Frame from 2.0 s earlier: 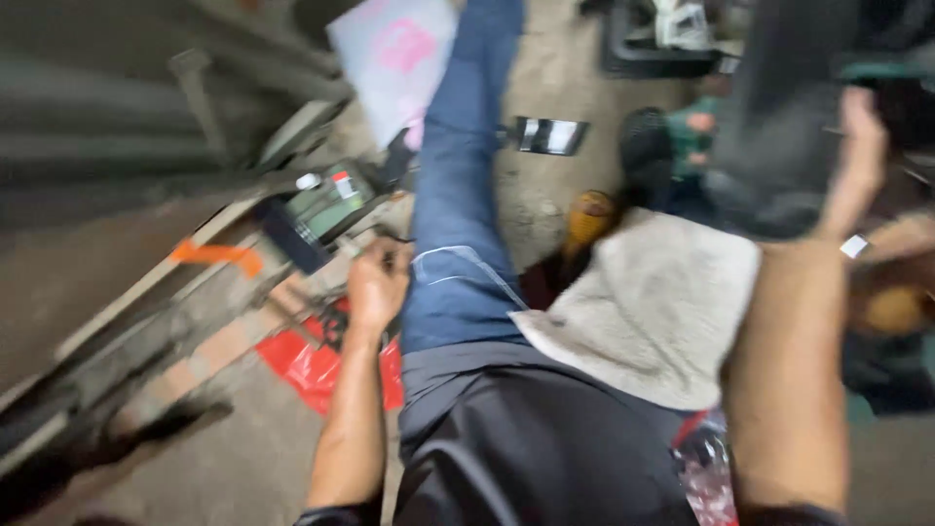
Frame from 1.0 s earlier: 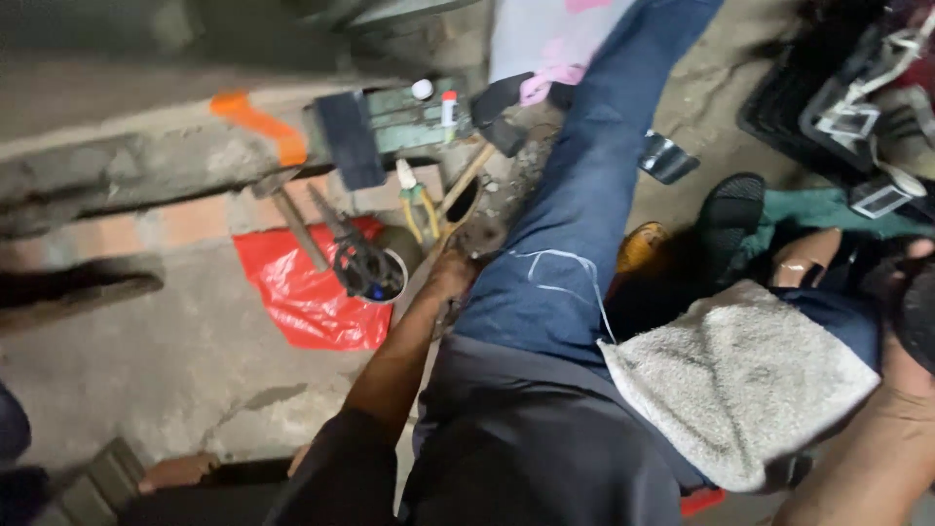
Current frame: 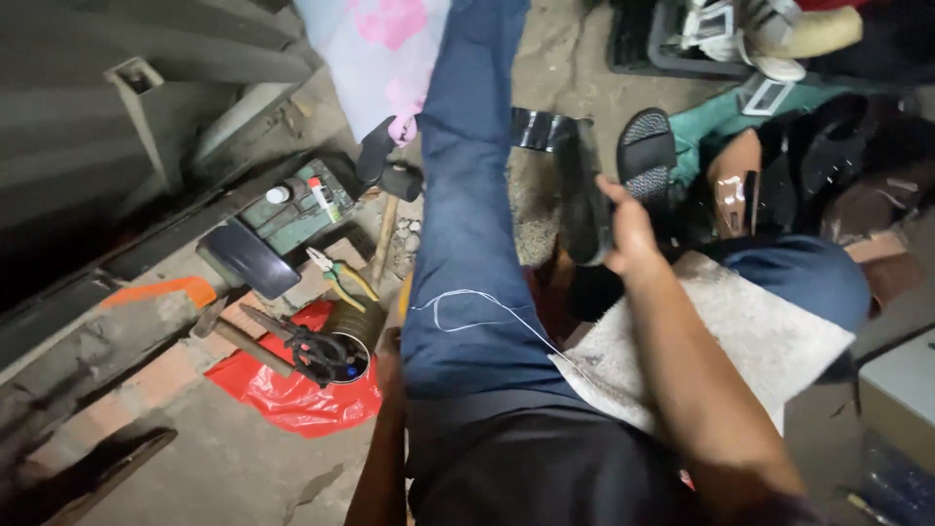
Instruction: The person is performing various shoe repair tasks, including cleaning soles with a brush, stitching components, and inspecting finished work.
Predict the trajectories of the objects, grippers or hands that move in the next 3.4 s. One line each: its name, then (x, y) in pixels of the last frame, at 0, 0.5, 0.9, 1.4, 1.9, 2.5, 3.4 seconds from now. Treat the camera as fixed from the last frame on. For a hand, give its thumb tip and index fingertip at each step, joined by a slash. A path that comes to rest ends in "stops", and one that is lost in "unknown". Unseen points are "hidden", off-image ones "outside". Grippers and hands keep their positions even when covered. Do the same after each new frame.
black sandal: (583, 193) (561, 146) (581, 185) (580, 196) (579, 187) (615, 150) (630, 162)
wooden shoe brush: (452, 240) (581, 200) (584, 180) (567, 157) (533, 118) (602, 213) (360, 301)
left hand: (404, 330)/(401, 328) (577, 241)/(557, 221) (586, 217)/(563, 214) (563, 192)/(557, 188) (531, 150)/(526, 133) (586, 250)/(586, 221) (368, 346)/(350, 331)
right hand: (604, 177)/(591, 188) (604, 173)/(580, 175) (609, 173)/(589, 186) (607, 167)/(586, 175) (582, 177)/(581, 163) (640, 158)/(631, 151) (668, 166)/(629, 130)

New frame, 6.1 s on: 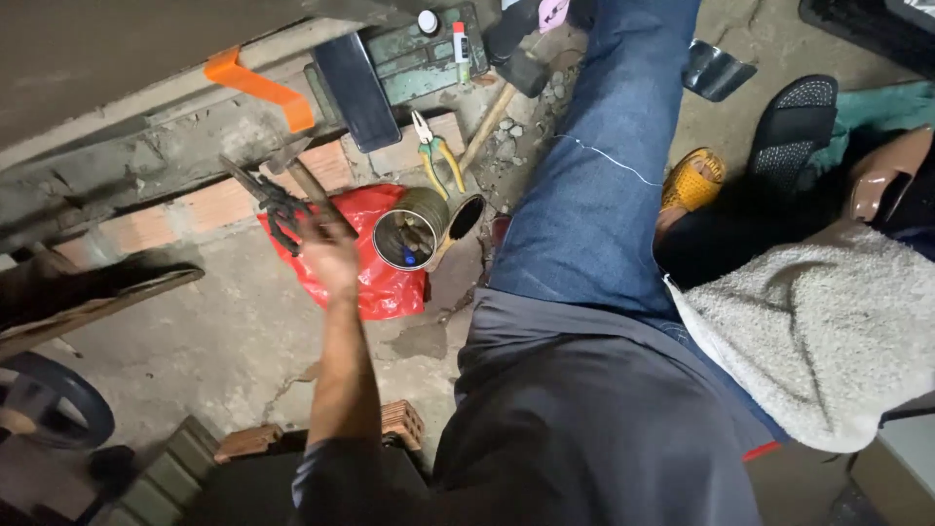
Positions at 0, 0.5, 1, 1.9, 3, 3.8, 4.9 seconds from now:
black sandal: hidden hidden outside outside (934, 286) (895, 306) (881, 301)
black-handled scissors: (273, 202) (309, 216) stops
wooden-handled awl: hidden (402, 233) (384, 212) (588, 224) (266, 235) (638, 335) (842, 281)
left hand: (328, 219)/(327, 216) (398, 225)/(388, 237) (336, 218)/(370, 205) (621, 237)/(620, 211) (286, 214)/(277, 201) (662, 364)/(668, 295) (822, 307)/(853, 280)

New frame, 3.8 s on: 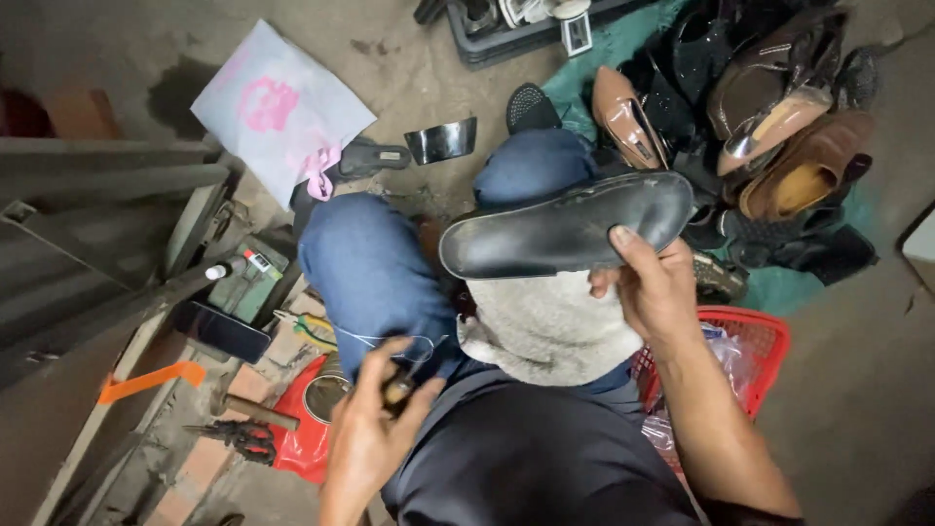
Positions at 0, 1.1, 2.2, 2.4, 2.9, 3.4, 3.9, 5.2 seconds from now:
black sandal: (567, 226) (529, 241) (474, 291) (469, 299) (472, 306) (474, 308) (450, 302) (450, 302)
wooden-handled awl: (399, 387) (448, 276) (410, 298) (401, 298) (412, 289) (407, 288) (416, 274) (400, 289)
white thread: (394, 345) (394, 345) (394, 345) (394, 345) (394, 345) (394, 345) (636, 312) hidden
left hand: (439, 391)/(404, 342) (449, 298)/(455, 267) (404, 323)/(420, 293) (393, 323)/(416, 292) (411, 309)/(438, 278) (427, 294)/(435, 276) (440, 278)/(443, 266) unknown
right hand: (621, 236)/(613, 238) (561, 267)/(553, 261) (470, 338)/(497, 266) (494, 334)/(487, 273) (496, 342)/(491, 283) (494, 343)/(490, 282) (668, 332)/(654, 316) unknown

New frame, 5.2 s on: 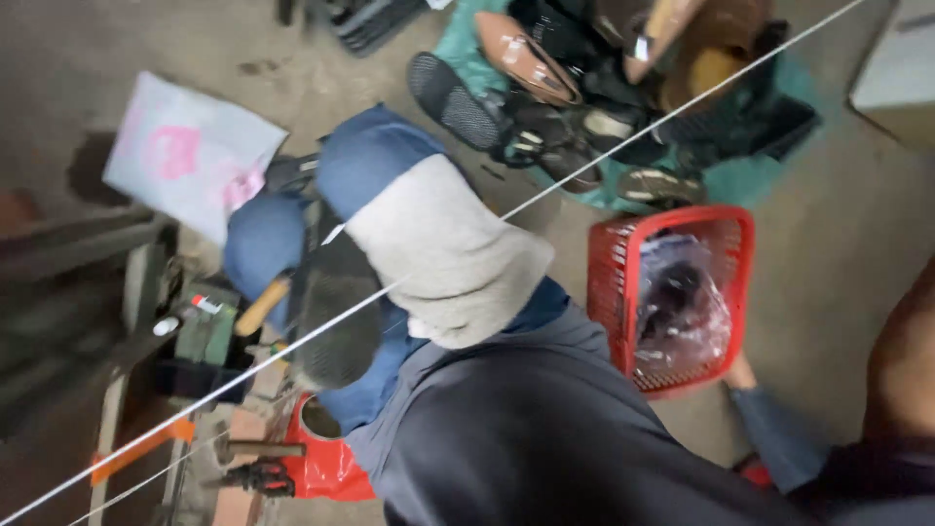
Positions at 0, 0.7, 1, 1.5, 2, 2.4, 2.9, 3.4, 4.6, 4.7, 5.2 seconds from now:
white thread: hidden (262, 334) (263, 287) (249, 286) (254, 267) (281, 255) (290, 234) (307, 235) (236, 292) (254, 275) (256, 280)

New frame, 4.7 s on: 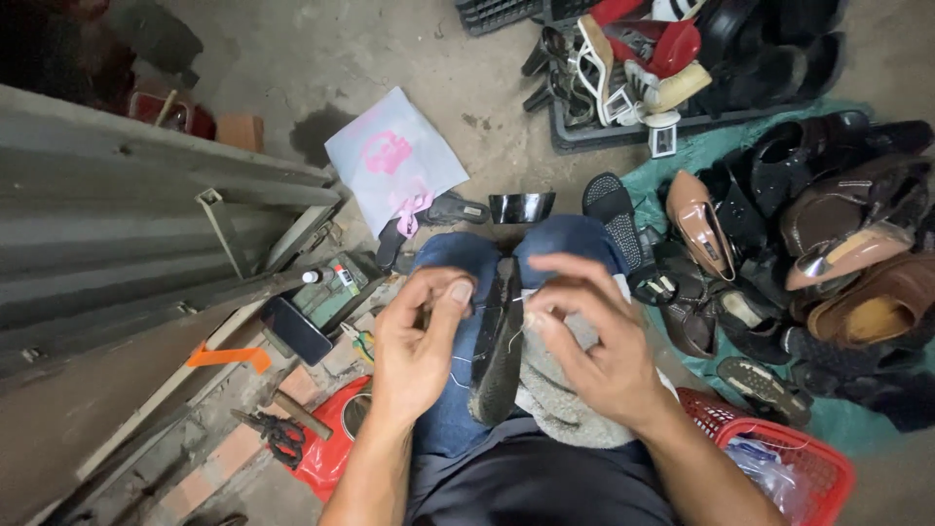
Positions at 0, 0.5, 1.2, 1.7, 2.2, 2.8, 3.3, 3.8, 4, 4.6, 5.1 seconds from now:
white thread: (504, 310) (503, 314) (480, 327) (481, 380) (512, 389) (519, 386) (517, 392) (510, 391) (508, 393) (506, 402) (497, 396)
left hand: (463, 293)/(471, 288) (488, 334)/(496, 325) (449, 331)/(441, 302) (441, 393)/(443, 373) (487, 394)/(487, 378) (510, 406)/(506, 389) (506, 403)/(510, 392) (498, 401)/(500, 389) (493, 401)/(499, 392) (501, 405)/(498, 405) (488, 405)/(488, 393)
right hand: (541, 323)/(534, 307) (536, 321)/(525, 290) (516, 381)/(516, 367) (541, 395)/(547, 384) (539, 408)/(543, 401) (531, 403)/(535, 392) (538, 411)/(523, 394) (525, 405)/(526, 391) (521, 399)/(528, 390) (521, 419)/(521, 401) (510, 403)/(513, 388)

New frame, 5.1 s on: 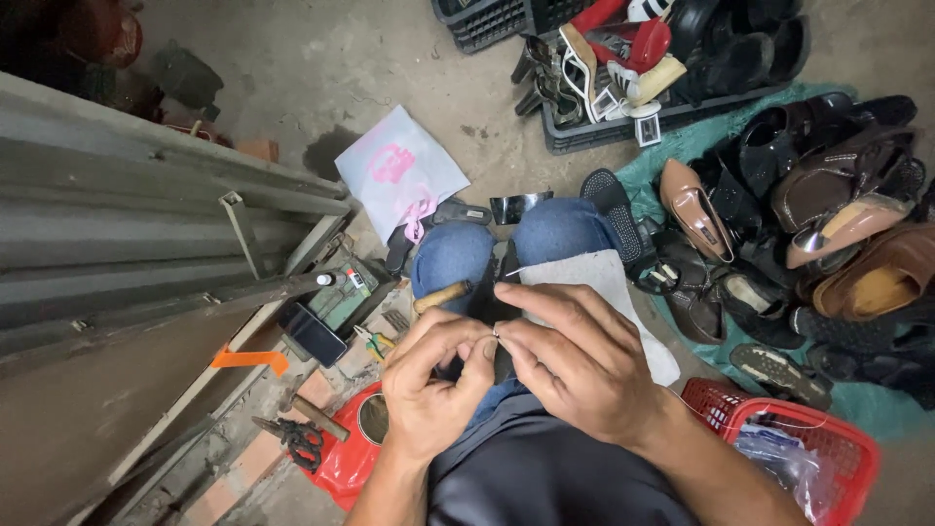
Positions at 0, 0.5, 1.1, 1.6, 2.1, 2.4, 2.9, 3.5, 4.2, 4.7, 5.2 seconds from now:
black sandal: (497, 292) (497, 292) (497, 292) (497, 292) (497, 292) (497, 292) (497, 292) (497, 292) (523, 317) (511, 306) (511, 306)
wooden-handled awl: (443, 295) (443, 295) (443, 295) (443, 295) (443, 295) (443, 295) (457, 295) (473, 294) (454, 319) (413, 338) (454, 331)
white thread: (495, 335) (515, 334) (519, 335) (554, 310) (527, 342) (529, 343) (541, 296) (534, 272) (524, 292) (517, 297) (484, 313)
left hand: (488, 347)/(488, 334) (506, 356)/(513, 333) (505, 345)/(506, 327) (500, 353)/(506, 339) (515, 346)/(514, 339) (520, 344)/(517, 334) (492, 305)/(492, 290) (493, 285)/(489, 295) (490, 319)/(452, 333) (461, 334)/(414, 354) (473, 324)/(471, 338)
right hand: (508, 340)/(508, 322) (532, 329)/(526, 320) (530, 359)/(531, 309) (607, 289)/(612, 275) (558, 358)/(538, 346) (549, 353)/(534, 338) (607, 284)/(600, 271) (552, 283)/(543, 278) (540, 300)/(527, 254) (550, 319)/(535, 296) (494, 437)/(489, 358)

